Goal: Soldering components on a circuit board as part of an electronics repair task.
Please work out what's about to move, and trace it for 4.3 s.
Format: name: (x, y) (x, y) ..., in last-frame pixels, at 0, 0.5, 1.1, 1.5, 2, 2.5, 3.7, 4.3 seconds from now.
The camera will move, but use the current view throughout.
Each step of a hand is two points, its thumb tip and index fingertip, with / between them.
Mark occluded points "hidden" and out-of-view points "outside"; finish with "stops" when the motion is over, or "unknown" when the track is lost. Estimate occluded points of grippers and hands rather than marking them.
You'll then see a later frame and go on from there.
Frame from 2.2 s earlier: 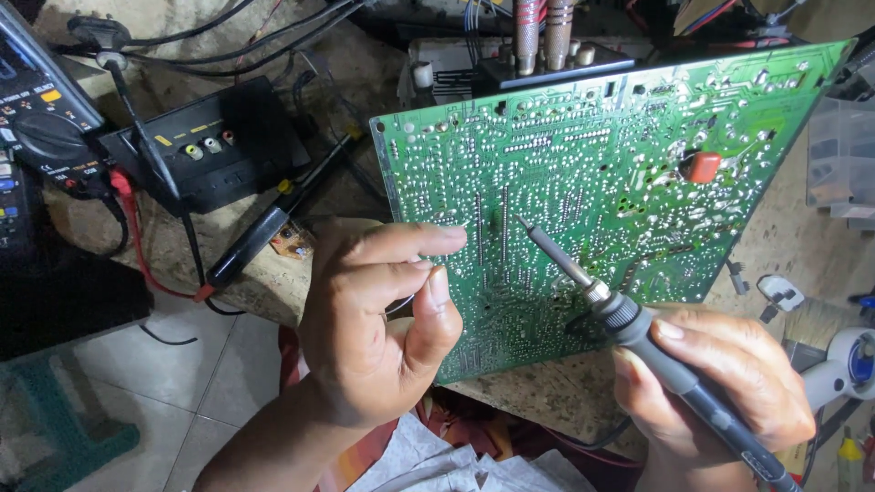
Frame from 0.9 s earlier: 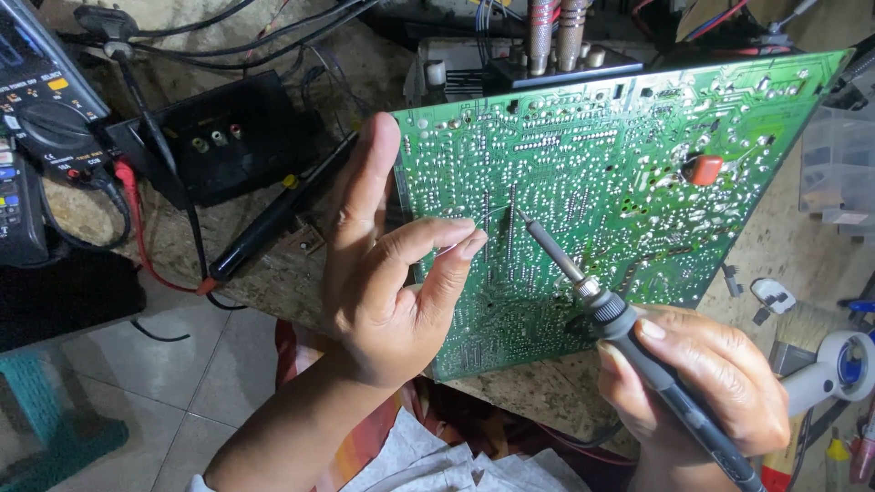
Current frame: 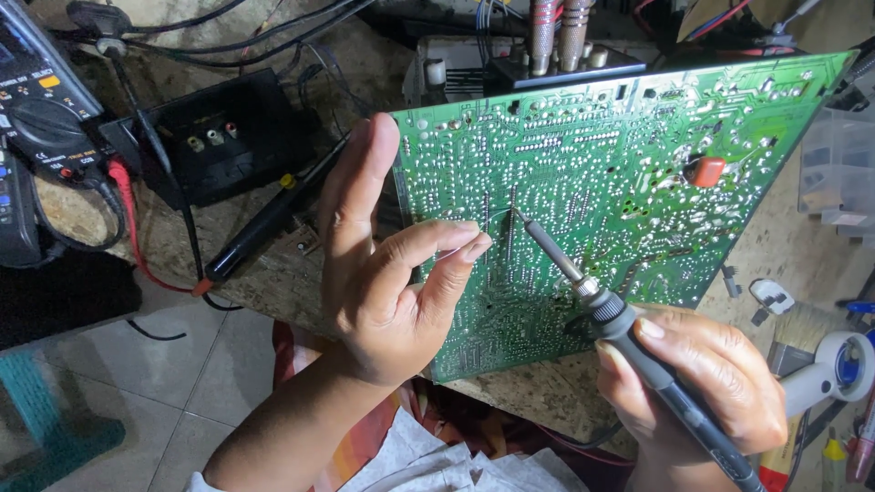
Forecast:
right hand: (608, 348)/(644, 328) (610, 349)/(647, 329) (609, 350)/(645, 329) (610, 350)/(644, 329) (616, 346)/(655, 318) (625, 345)/(663, 316) (621, 345)/(659, 316) (618, 353)/(655, 330)

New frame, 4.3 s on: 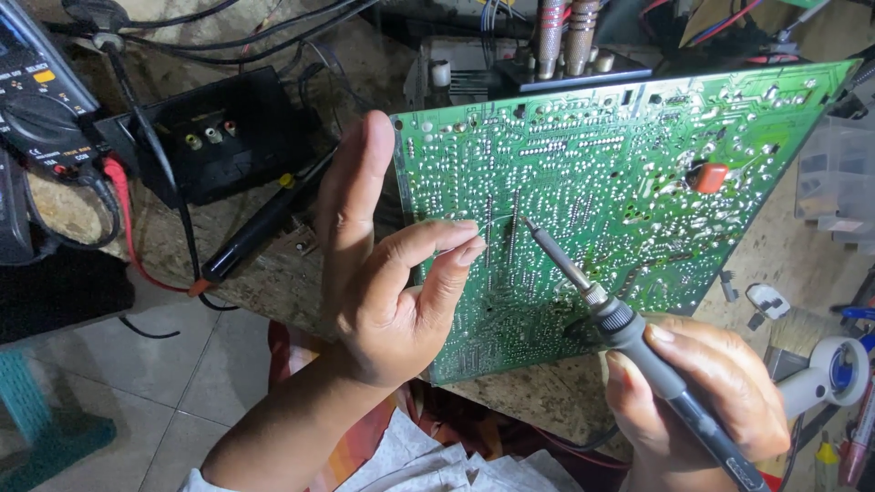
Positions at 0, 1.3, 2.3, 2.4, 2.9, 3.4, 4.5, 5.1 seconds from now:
grey-handled soldering iron: (641, 347) (637, 345) (646, 365) (636, 362) (621, 357) (622, 356) (624, 363) (619, 357)
right hand: (618, 357)/(655, 335) (610, 355)/(652, 333) (623, 377)/(663, 350) (613, 374)/(657, 352) (597, 365)/(639, 347) (595, 365)/(638, 346) (600, 377)/(646, 353) (595, 369)/(638, 347)

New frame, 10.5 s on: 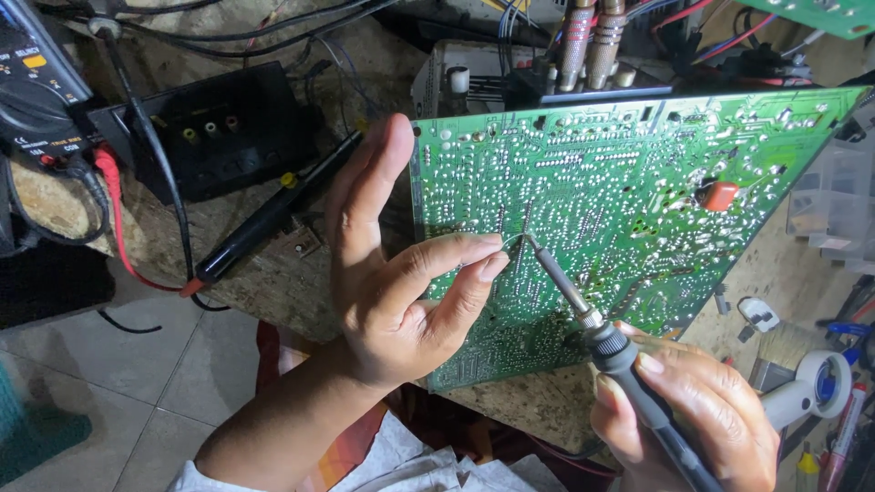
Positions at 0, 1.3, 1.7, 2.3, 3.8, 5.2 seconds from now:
left hand: (490, 258)/(495, 235) (496, 263)/(490, 247) (499, 263)/(491, 246) (505, 273)/(498, 252) (509, 271)/(503, 251) (495, 259)/(489, 243)

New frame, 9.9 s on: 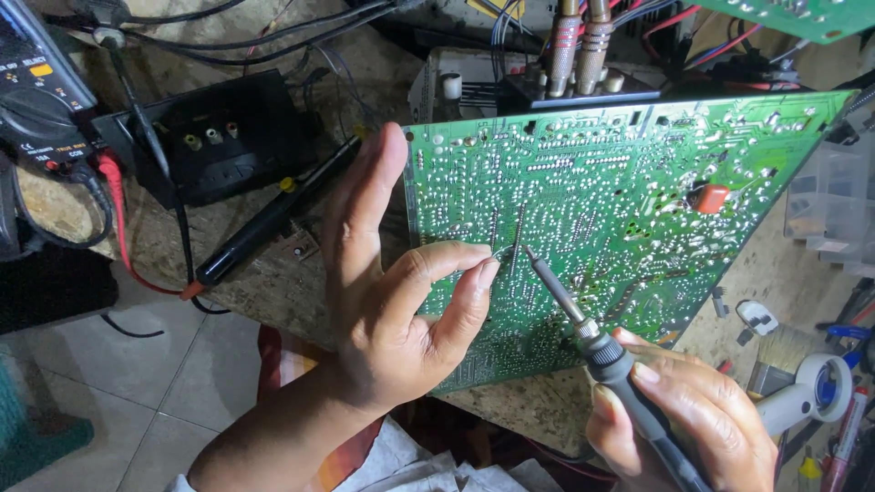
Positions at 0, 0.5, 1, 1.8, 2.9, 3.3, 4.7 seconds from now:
grey-handled soldering iron: (621, 379) (616, 377) (616, 377) (619, 382) (616, 376) (615, 377) (636, 387)
thin solder wire: (496, 253) (497, 254) (499, 253) (490, 255) (501, 255) (504, 255) (450, 266)
left hand: (481, 265)/(480, 247) (485, 264)/(480, 248) (486, 263)/(483, 248) (477, 268)/(472, 255) (492, 269)/(485, 249) (493, 271)/(488, 251) (425, 279)/(436, 258)
right hand: (592, 396)/(643, 372) (591, 393)/(637, 372) (590, 391)/(634, 371) (600, 403)/(642, 377) (594, 394)/(637, 374) (596, 393)/(637, 372) (627, 416)/(669, 389)

